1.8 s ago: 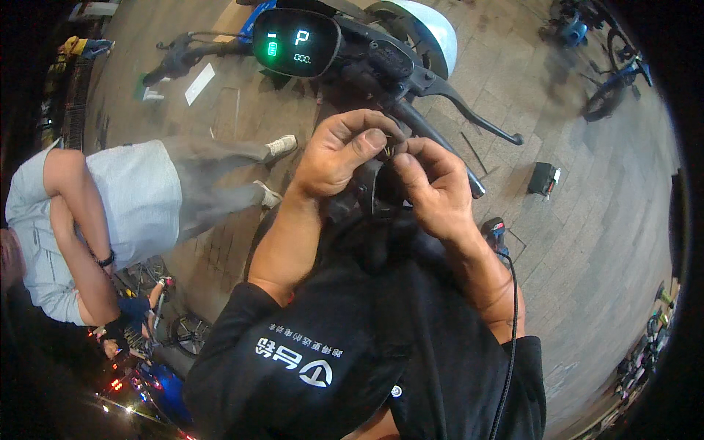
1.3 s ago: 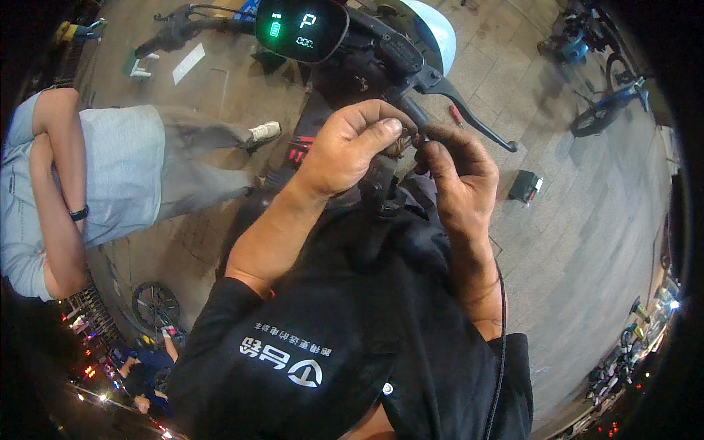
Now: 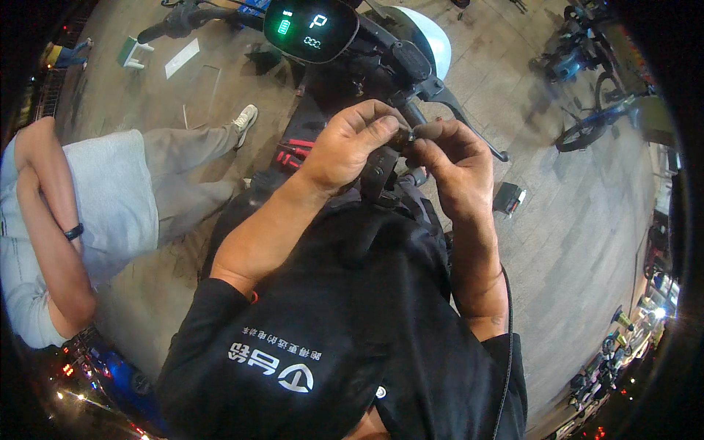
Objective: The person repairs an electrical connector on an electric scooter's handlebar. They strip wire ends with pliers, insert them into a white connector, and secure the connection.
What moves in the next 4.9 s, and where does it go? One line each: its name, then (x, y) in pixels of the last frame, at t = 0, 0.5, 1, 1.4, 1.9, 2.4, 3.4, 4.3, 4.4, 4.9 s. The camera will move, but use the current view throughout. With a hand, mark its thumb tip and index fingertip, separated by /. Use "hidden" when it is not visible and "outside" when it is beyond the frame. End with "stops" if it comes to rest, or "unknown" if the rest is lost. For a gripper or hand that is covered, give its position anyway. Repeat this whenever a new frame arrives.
black throttle grip with short wires: (374, 198) (373, 207) (370, 197) (394, 180) (410, 180) (396, 200) (396, 190) stops
small dark wire connector: (410, 135) (419, 133) (428, 131) (440, 129) (454, 126) (467, 124) (475, 124) (448, 134) (449, 133) (446, 128)
left hand: (393, 121)/(406, 123) (408, 133)/(412, 134) (419, 126)/(422, 125) (445, 117)/(445, 109) (460, 130)/(456, 119) (439, 125)/(439, 131) (445, 117)/(441, 125) (439, 124)/(436, 133) (440, 122)/(437, 131) (437, 115)/(438, 123)
right hand: (416, 143)/(417, 132) (434, 151)/(433, 135) (440, 130)/(430, 127) (450, 120)/(449, 120) (466, 116)/(460, 119) (472, 133)/(468, 121) (482, 127)/(477, 117) (455, 143)/(455, 133) (457, 140)/(457, 130) (453, 136)/(456, 132)

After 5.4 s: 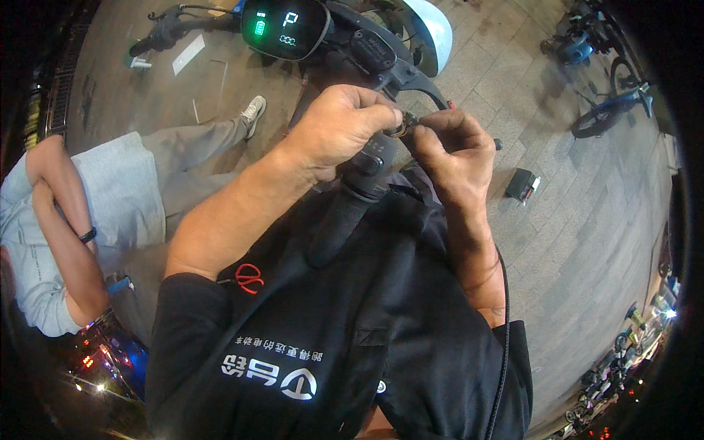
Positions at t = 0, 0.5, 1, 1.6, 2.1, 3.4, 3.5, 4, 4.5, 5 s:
black throttle grip with short wires: (355, 194) (357, 204) (359, 201) (371, 198) (373, 198) (377, 193) (377, 190) (378, 196) (360, 216) (370, 205)
small dark wire connector: (410, 121) (399, 124) (397, 117) (402, 124) (415, 122) (415, 128) (415, 126) (441, 117) (432, 138) (423, 135)
left hand: (398, 113)/(403, 120) (384, 117)/(395, 121) (380, 111)/(390, 113) (388, 115)/(394, 119) (389, 116)/(395, 120) (392, 115)/(398, 119) (390, 111)/(397, 115) (393, 115)/(399, 119) (376, 133)/(383, 138) (386, 122)/(393, 130)
right hand: (418, 129)/(423, 125) (407, 129)/(412, 123) (403, 122)/(408, 117) (413, 129)/(419, 112) (419, 130)/(422, 110) (426, 137)/(440, 128) (427, 135)/(440, 124) (446, 126)/(446, 112) (440, 147)/(436, 135) (423, 144)/(429, 131)

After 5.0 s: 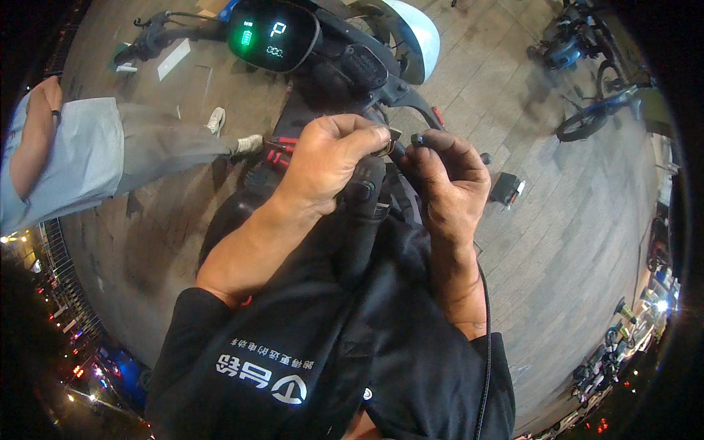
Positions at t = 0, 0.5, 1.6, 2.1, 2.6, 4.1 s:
black throttle grip with short wires: (364, 213) (369, 207) (374, 204) stops
small dark wire connector: (418, 141) (403, 135) (421, 122) (405, 130) (414, 124) (412, 124)
left hand: (381, 127)/(387, 135) (386, 120)/(391, 130) (393, 117)/(398, 127) (390, 116)/(396, 127) (399, 115)/(406, 123) (406, 134)/(406, 124)
right hand: (419, 150)/(424, 136) (409, 147)/(415, 138) (433, 136)/(434, 124) (416, 149)/(421, 138) (435, 134)/(427, 116) (423, 126)/(417, 114)

